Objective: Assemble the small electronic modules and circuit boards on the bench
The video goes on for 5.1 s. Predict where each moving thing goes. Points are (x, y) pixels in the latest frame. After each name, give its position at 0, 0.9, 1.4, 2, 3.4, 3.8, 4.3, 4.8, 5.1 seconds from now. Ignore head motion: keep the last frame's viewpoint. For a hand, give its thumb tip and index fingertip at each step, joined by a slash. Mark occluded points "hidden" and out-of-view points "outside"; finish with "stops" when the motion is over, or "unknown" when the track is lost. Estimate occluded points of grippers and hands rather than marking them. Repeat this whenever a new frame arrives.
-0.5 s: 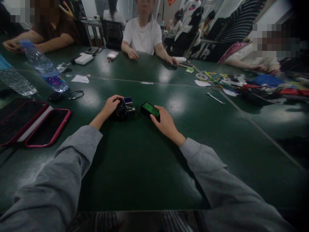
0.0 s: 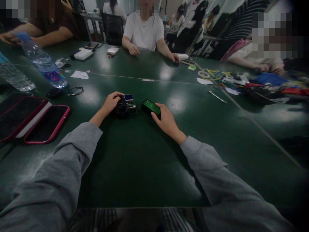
black plastic enclosure: (150, 109) (149, 110) (151, 108) (153, 105) (152, 107) (188, 99) (267, 143) (265, 137) (272, 139)
right hand: (153, 114)/(155, 104) (152, 114)/(155, 104) (153, 113)/(156, 103) (153, 113)/(155, 102) (151, 116)/(153, 103) (183, 111)/(193, 97) (261, 145)/(276, 141) (233, 123)/(246, 118) (172, 110)/(168, 106)

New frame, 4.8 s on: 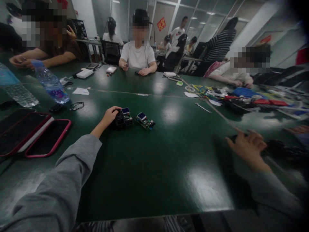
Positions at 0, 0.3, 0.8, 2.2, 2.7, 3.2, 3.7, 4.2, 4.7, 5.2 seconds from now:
right hand: (216, 131)/(226, 126) (164, 121)/(160, 118) (140, 131)/(136, 123) (142, 132)/(137, 128) stops

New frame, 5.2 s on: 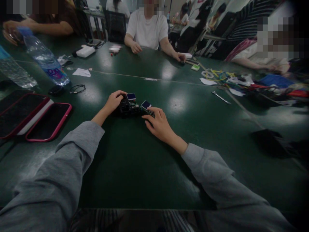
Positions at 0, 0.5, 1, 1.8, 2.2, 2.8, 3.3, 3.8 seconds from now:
right hand: (147, 122)/(143, 117) (147, 122)/(143, 117) (147, 122)/(143, 117) (147, 122)/(143, 117) (147, 122)/(143, 117) (147, 122)/(143, 117) (147, 122)/(143, 117) (151, 117)/(149, 106)

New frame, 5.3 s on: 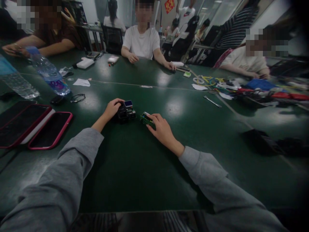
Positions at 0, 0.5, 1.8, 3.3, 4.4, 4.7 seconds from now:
green circuit board with small display: (148, 120) (172, 117) (184, 115) (179, 116) stops
right hand: (149, 125)/(148, 115) (171, 120)/(173, 112) (183, 116)/(185, 111) (177, 120)/(181, 110) stops

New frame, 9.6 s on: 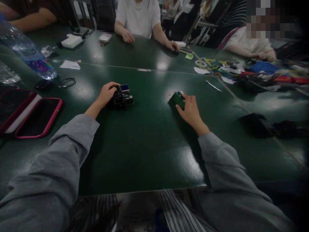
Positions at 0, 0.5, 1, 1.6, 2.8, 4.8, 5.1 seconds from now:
green circuit board with small display: (179, 100) (179, 100) (179, 101) (170, 101) (169, 102) hidden hidden
right hand: (177, 106)/(182, 94) (177, 106)/(182, 94) (176, 107)/(181, 94) (171, 106)/(171, 97) (170, 105)/(171, 96) unknown

